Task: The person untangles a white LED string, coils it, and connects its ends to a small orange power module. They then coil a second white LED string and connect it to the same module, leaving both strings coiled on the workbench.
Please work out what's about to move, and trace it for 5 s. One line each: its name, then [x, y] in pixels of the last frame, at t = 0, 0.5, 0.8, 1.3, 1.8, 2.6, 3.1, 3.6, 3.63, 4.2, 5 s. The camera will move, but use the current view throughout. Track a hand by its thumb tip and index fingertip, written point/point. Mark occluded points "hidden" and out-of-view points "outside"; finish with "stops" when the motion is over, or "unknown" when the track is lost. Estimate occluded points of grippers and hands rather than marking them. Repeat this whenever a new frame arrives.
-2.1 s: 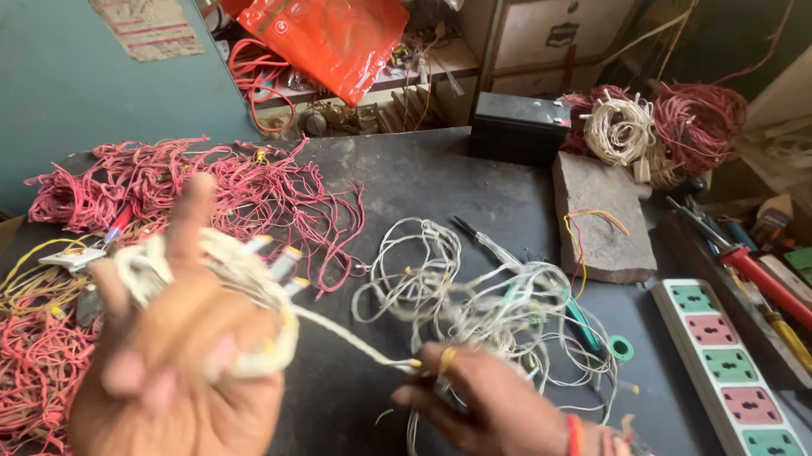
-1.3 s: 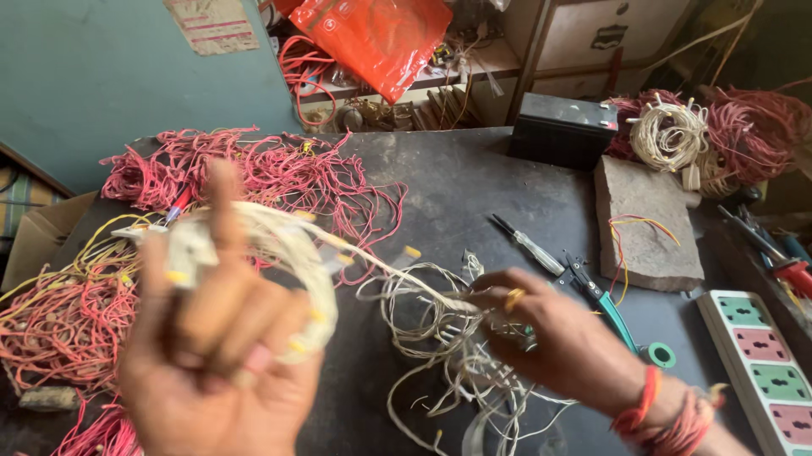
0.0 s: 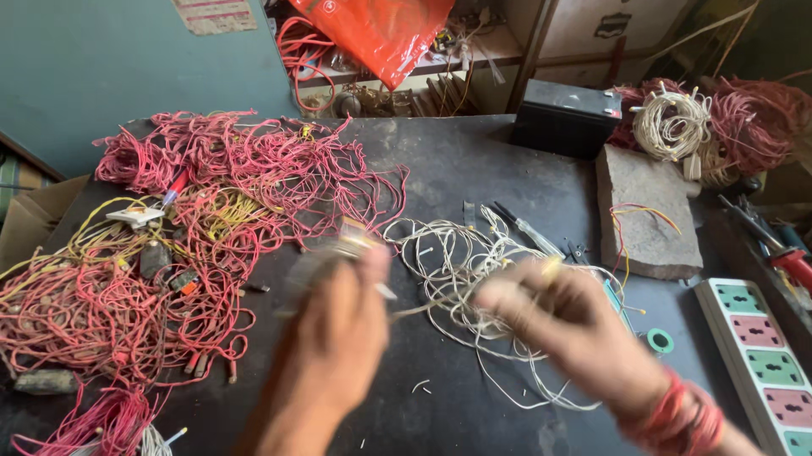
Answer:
white LED string: [362, 260] [376, 238] [466, 289] [361, 252] [460, 290] [420, 285] [389, 241] [341, 210] [352, 216] [328, 230] [331, 222]
left hand: [366, 272]/[371, 282] [340, 209]/[354, 164] [471, 277]/[454, 314] [285, 219]/[347, 184] [452, 281]/[428, 327] [413, 245]/[431, 323] [339, 190]/[437, 208] [368, 198]/[379, 184] [395, 207]/[393, 201] [239, 206]/[307, 198] [246, 204]/[311, 168]
right hand: [497, 320]/[482, 318] [457, 362]/[454, 346] [498, 319]/[507, 299] [489, 311]/[485, 296] [541, 259]/[526, 237] [516, 282]/[505, 279] [478, 319]/[479, 321] [464, 361]/[449, 354] [473, 344]/[458, 337] [492, 311]/[493, 324] [476, 337]/[486, 344]

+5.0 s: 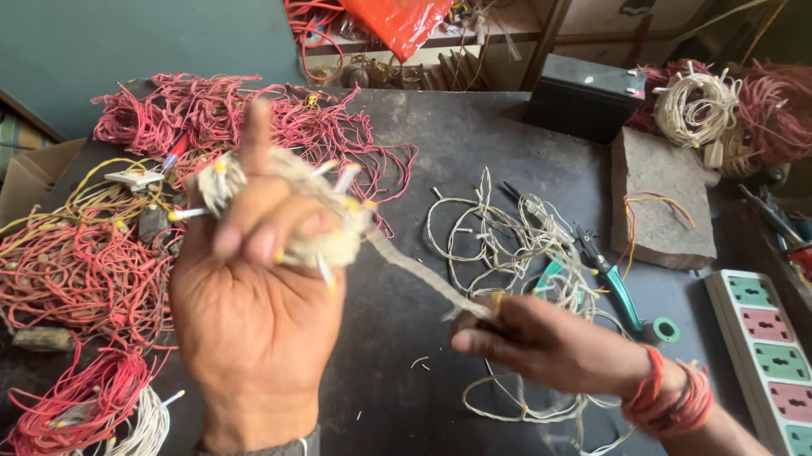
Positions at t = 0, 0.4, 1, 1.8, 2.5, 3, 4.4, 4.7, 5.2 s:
white LED string: [324, 209] [486, 301] [383, 218] [365, 205] [378, 243] [399, 263] [353, 225] [127, 219] [297, 218]
left hand: [226, 187]/[301, 149] [448, 278]/[466, 275] [423, 211]/[402, 183] [397, 190]/[407, 190] [363, 185]/[405, 255] [381, 203]/[424, 294] [196, 150]/[343, 161] outside [156, 156]/[273, 158]
right hand: [474, 337]/[485, 343] [519, 274]/[514, 265] [499, 302]/[489, 285] [476, 334]/[468, 314] [519, 284]/[516, 191] [549, 237]/[533, 250] [441, 307]/[438, 281] [555, 233]/[544, 224] [507, 271]/[510, 208]

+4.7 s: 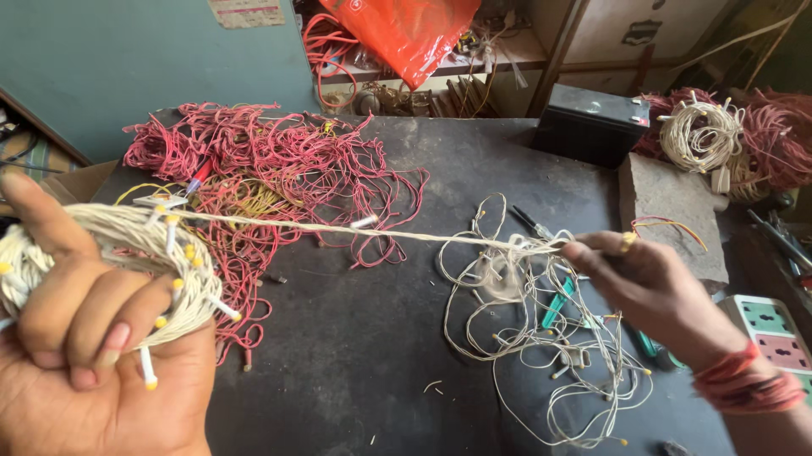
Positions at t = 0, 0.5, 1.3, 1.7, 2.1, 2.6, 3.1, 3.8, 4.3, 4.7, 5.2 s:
white LED string: [159, 260] [327, 261] [497, 338] [336, 239] [399, 267] [393, 261] [493, 335] [502, 342] [301, 256] [497, 342] [241, 228]
left hand: [7, 254]/[32, 213] [195, 204]/[307, 206] [481, 289]/[506, 371] [209, 209]/[299, 158] [453, 252]/[421, 278] [444, 273]/[401, 294] [475, 280]/[503, 377] [495, 318]/[489, 307] [226, 194]/[269, 150] [464, 277]/[512, 365] [250, 207]/[252, 161]
right hand: [573, 264]/[560, 254] [527, 304]/[528, 240] [543, 300]/[537, 286] [508, 324]/[498, 313] [559, 248]/[523, 270] [560, 260]/[524, 309] [547, 257]/[544, 283] [538, 292]/[533, 271] [488, 385]/[472, 367] [523, 310]/[520, 292] [499, 385]/[479, 402]

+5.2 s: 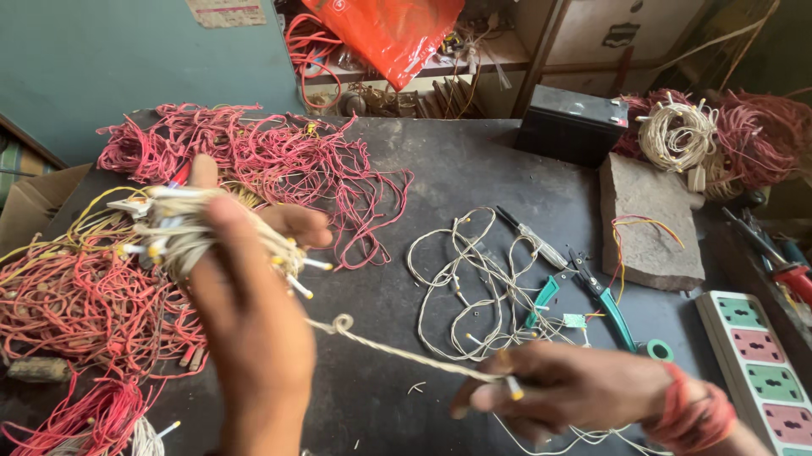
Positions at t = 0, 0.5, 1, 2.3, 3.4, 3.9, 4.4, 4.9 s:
white LED string: [216, 234] [458, 326] [318, 229] [338, 254] [341, 272] [276, 247] [445, 322] [444, 312]
left hand: [222, 214]/[227, 165] [428, 274]/[472, 352] [351, 216]/[319, 163] [251, 226]/[316, 180] [387, 276]/[378, 278] [167, 190]/[276, 157] [385, 256]/[467, 316] [436, 269]/[425, 318]
right hand: [484, 389]/[465, 407] [539, 261]/[531, 270] [494, 373]/[489, 380] [456, 333]/[446, 365] [590, 242]/[578, 256] [484, 339]/[480, 351] [501, 323]/[495, 304] [539, 274]/[535, 264]

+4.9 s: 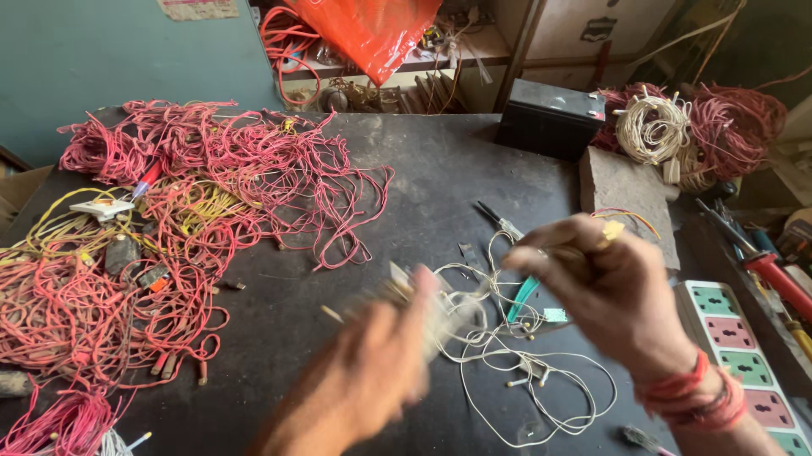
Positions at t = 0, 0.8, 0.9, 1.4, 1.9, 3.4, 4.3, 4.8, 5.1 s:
white LED string: [425, 310] [482, 357] [458, 330] [407, 271] [320, 261] [152, 275] [284, 347] [279, 348] [274, 344]
left hand: [416, 268]/[407, 318] [457, 306]/[475, 351] [408, 276]/[476, 333] [435, 261]/[429, 319] [204, 216]/[323, 165] outside/[80, 230] [338, 341]/[329, 358] [319, 337]/[305, 391] [316, 337]/[305, 392]
right hand: [519, 270]/[515, 260] [511, 286]/[517, 296] [507, 277]/[508, 303] [483, 316]/[487, 306] [474, 312]/[459, 310] [593, 274]/[582, 292] [562, 329]/[540, 315] [558, 335]/[543, 324] [560, 333]/[552, 323]

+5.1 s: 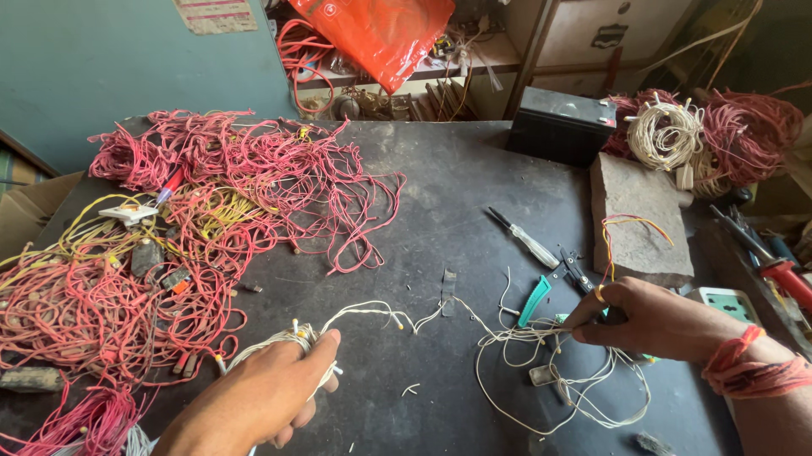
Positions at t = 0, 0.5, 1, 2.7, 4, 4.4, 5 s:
white LED string: [289, 346] [288, 346] [286, 347] [326, 343] [330, 351] [359, 349] [345, 372]
left hand: [329, 339]/[318, 393] [330, 338]/[315, 391] [324, 338]/[312, 389] [367, 319]/[345, 366] [374, 355]/[353, 395] [411, 369]/[375, 382] [467, 323]/[461, 305]
right hand: [571, 339]/[563, 329] [577, 336]/[569, 329] [578, 328]/[574, 321] [548, 331]/[545, 323] [453, 331]/[442, 315] [472, 325]/[463, 310] [473, 312]/[463, 300]

